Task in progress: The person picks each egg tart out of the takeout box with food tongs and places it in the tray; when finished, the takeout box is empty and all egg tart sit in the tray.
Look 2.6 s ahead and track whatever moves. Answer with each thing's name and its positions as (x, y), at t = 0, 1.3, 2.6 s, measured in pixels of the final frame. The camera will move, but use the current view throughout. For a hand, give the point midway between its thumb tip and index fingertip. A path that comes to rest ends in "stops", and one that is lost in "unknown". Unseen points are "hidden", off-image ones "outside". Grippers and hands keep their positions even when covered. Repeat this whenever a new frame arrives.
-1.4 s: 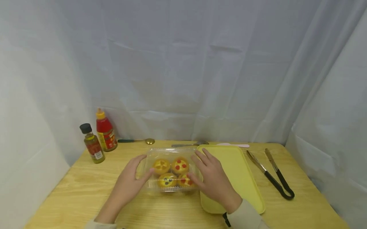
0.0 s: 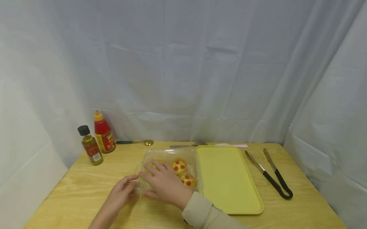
right hand: (138, 182) (138, 176) (176, 129)

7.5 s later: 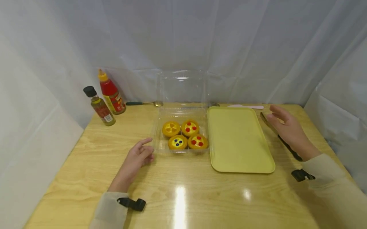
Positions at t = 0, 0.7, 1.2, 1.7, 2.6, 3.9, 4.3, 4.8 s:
metal tongs with black handles: (282, 137) (284, 133) (285, 133) (285, 134) (285, 132) (273, 126) (264, 125) (244, 127)
right hand: (262, 110) (273, 122) (276, 127) (273, 127) (279, 126) (261, 125) (253, 121) (235, 122)

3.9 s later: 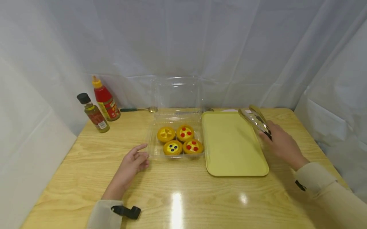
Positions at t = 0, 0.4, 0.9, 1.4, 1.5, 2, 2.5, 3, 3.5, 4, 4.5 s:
metal tongs with black handles: (265, 130) (256, 129) (237, 131) (219, 130) (215, 130) (198, 133) (189, 134) (187, 136) (186, 137) (188, 133) (197, 129)
egg tart with yellow fruit topping: (166, 134) (166, 134) (166, 134) (166, 134) (166, 134) (166, 134) (166, 134) (166, 134) (165, 134) (165, 129) (172, 122)
right hand: (253, 129) (246, 125) (228, 126) (208, 128) (205, 128) (190, 131) (181, 135) (180, 138) (179, 138) (182, 135) (190, 131)

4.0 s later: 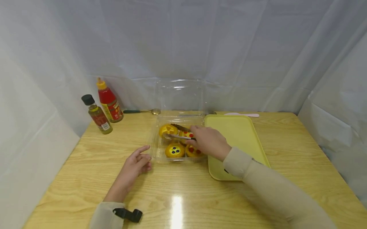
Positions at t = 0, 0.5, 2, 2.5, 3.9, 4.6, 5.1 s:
metal tongs with black handles: (191, 135) (200, 132) (240, 125) (236, 129) (238, 126) (220, 133) (212, 139)
egg tart with yellow fruit topping: (168, 132) (175, 124) (219, 110) (218, 119) (217, 123) stops
right hand: (185, 138) (193, 134) (231, 127) (228, 133) (229, 130) (210, 133) (203, 141)

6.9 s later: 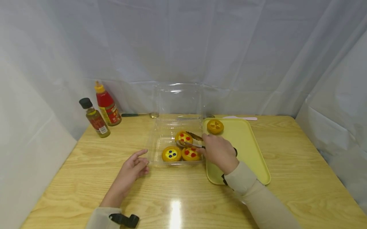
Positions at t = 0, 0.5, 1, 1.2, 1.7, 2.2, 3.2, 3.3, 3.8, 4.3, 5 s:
metal tongs with black handles: (202, 144) (204, 142) (211, 140) (217, 138) (239, 134) (251, 131) (256, 134) (256, 134) (254, 137) (252, 132) (227, 136)
egg tart with red berries: (183, 139) (184, 135) (189, 129) (194, 127) (214, 117) (230, 114) (238, 122) (238, 124) (236, 127) stops
right hand: (196, 147) (197, 145) (203, 140) (208, 139) (227, 135) (241, 132) (245, 135) (245, 135) (245, 136) (242, 133) (219, 136)

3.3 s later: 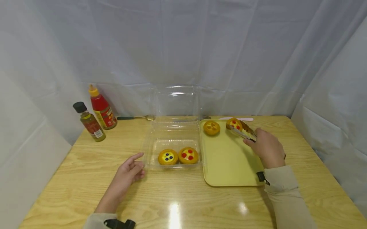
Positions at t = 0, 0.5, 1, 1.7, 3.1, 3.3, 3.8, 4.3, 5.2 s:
metal tongs with black handles: (252, 135) (250, 138) (248, 134) (223, 138) (195, 152) (195, 152) (193, 153) (194, 154) (195, 150)
egg tart with blueberries: (167, 157) (167, 157) (167, 157) (167, 157) (167, 157) (167, 157) (167, 157) (168, 156) (168, 150)
right hand: (241, 136) (241, 137) (238, 134) (216, 138) (185, 152) (185, 153) (184, 154) (184, 155) (185, 151)

